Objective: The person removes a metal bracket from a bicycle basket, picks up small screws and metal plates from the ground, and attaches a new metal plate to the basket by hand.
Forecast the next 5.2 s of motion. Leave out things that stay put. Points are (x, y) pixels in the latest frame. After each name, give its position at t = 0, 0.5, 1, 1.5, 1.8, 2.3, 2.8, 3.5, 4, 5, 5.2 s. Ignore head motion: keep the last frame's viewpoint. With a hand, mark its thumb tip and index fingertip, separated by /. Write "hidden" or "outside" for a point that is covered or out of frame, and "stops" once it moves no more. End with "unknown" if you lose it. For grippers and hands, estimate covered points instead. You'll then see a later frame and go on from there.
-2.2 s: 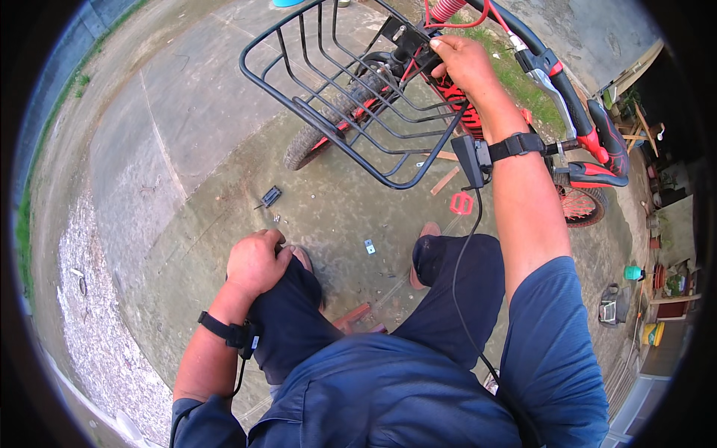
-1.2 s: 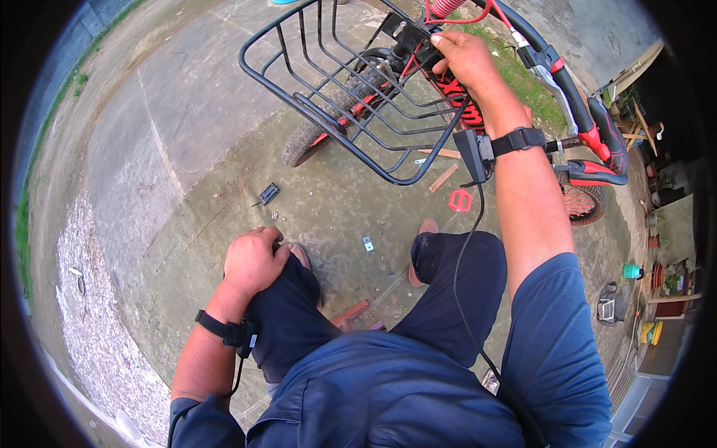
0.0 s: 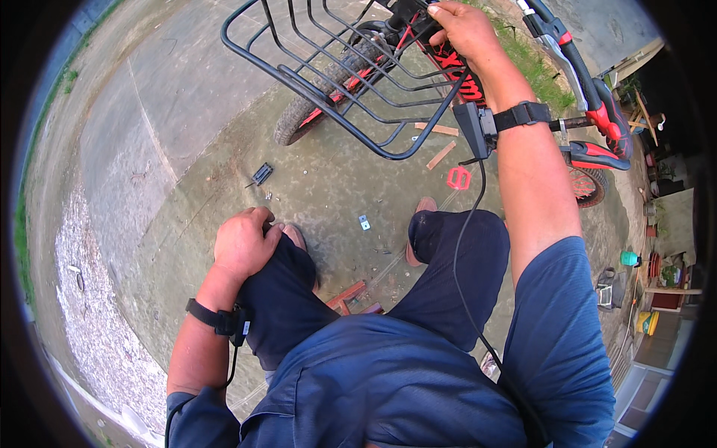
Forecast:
right hand: (431, 9)/(426, 12) (430, 12)/(423, 14) (427, 14)/(424, 10) (429, 14)/(423, 13) (430, 16)/(426, 15) (471, 37)/(459, 44) (483, 126)/(466, 128) (494, 129)/(484, 127) (493, 130)/(484, 127) stops

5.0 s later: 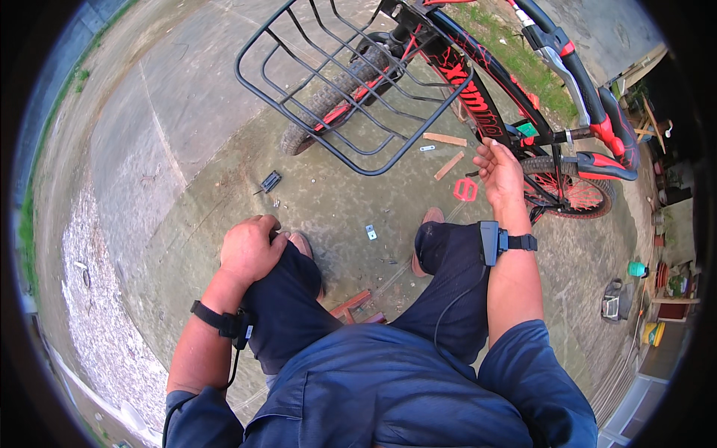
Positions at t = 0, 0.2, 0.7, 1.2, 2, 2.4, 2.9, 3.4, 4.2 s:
right hand: (494, 143)/(485, 140) (494, 143)/(485, 140) (494, 144)/(483, 141) (475, 143)/(467, 144) (385, 195)/(385, 201) (383, 205)/(383, 210) (374, 203)/(375, 208) (368, 202)/(369, 207) (369, 204)/(368, 209)

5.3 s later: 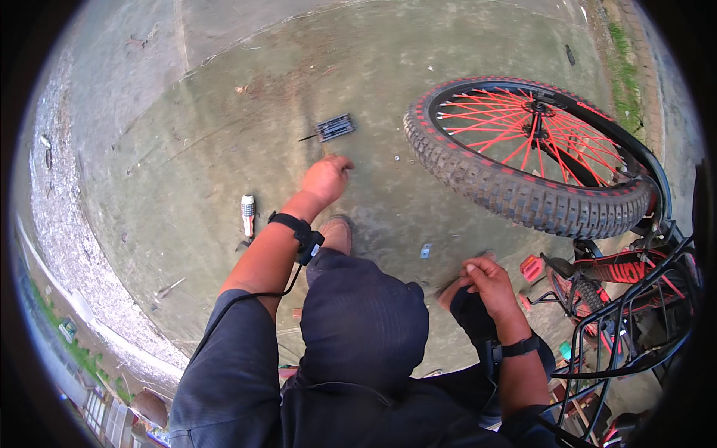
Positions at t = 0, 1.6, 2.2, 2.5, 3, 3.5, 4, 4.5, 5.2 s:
small silver screw: hidden hidden hidden (349, 397) outside outside outside stops
small metal nut: hidden hidden hidden hidden outside (507, 445) outside stops
left hand: (344, 172)/(349, 166) (385, 176)/(384, 172) (350, 213)/(344, 214) (304, 297)/(306, 293) outside outside outside outside outside
right hand: (470, 267)/(464, 265) (479, 282)/(472, 280) (454, 277)/(448, 271) (402, 347)/(395, 326) outside outside/(510, 440) outside/(500, 447) stops

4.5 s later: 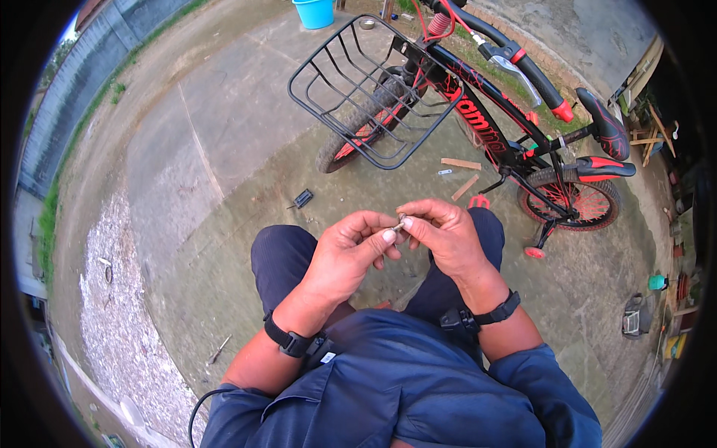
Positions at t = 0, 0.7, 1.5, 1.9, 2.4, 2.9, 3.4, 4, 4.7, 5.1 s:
small silver screw: (398, 226) (392, 226) (398, 219) (407, 161) (415, 71) (419, 63) (423, 57) (424, 58) (420, 62) (418, 64)
small metal nut: (402, 218) (400, 219) (403, 216) (455, 144) hidden hidden hidden hidden hidden hidden
left hand: (392, 233)/(396, 227) (388, 232)/(392, 225) (392, 224)/(396, 217) (403, 166)/(403, 159) (412, 73)/(414, 75) (417, 65)/(420, 66) (421, 61)/(428, 62) (424, 60)/(423, 66) (419, 67)/(411, 68) (418, 68)/(411, 70)
right hand: (407, 220)/(399, 211) (408, 220)/(400, 211) (406, 223)/(405, 214) (454, 160)/(450, 151) (459, 67)/(456, 64) (444, 67)/(442, 65) (448, 58)/(445, 57) (437, 55)/(431, 52) (429, 59)/(422, 59) (427, 56)/(420, 60)

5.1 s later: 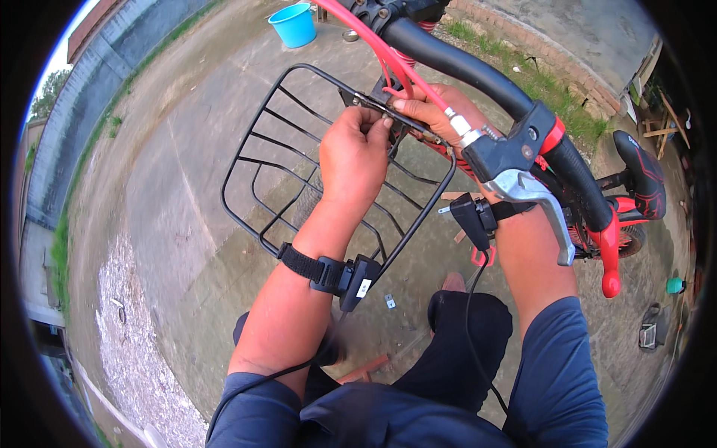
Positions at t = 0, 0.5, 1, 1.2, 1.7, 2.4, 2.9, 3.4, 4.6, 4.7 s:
left hand: (387, 123)/(378, 126) (385, 122)/(381, 129) (385, 123)/(373, 126) (390, 121)/(386, 132) (383, 122)/(377, 131) (383, 118)/(392, 132) (389, 124)/(383, 130) (384, 126)/(377, 130) (380, 119)/(378, 105) (381, 118)/(379, 103)

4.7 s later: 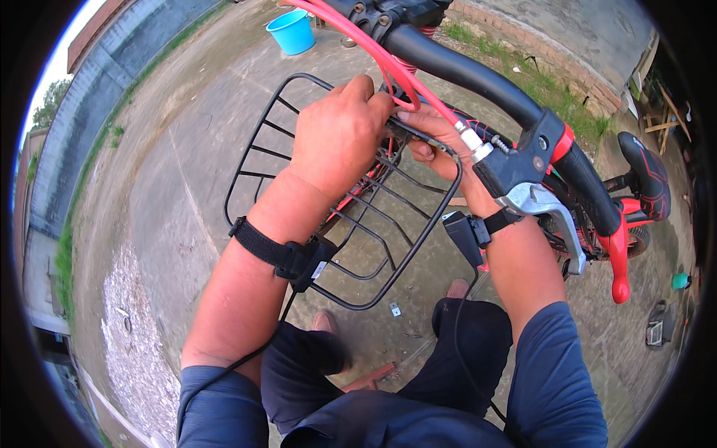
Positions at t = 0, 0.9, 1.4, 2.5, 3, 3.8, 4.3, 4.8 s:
left hand: (380, 128)/(377, 114) (379, 128)/(376, 99) stops

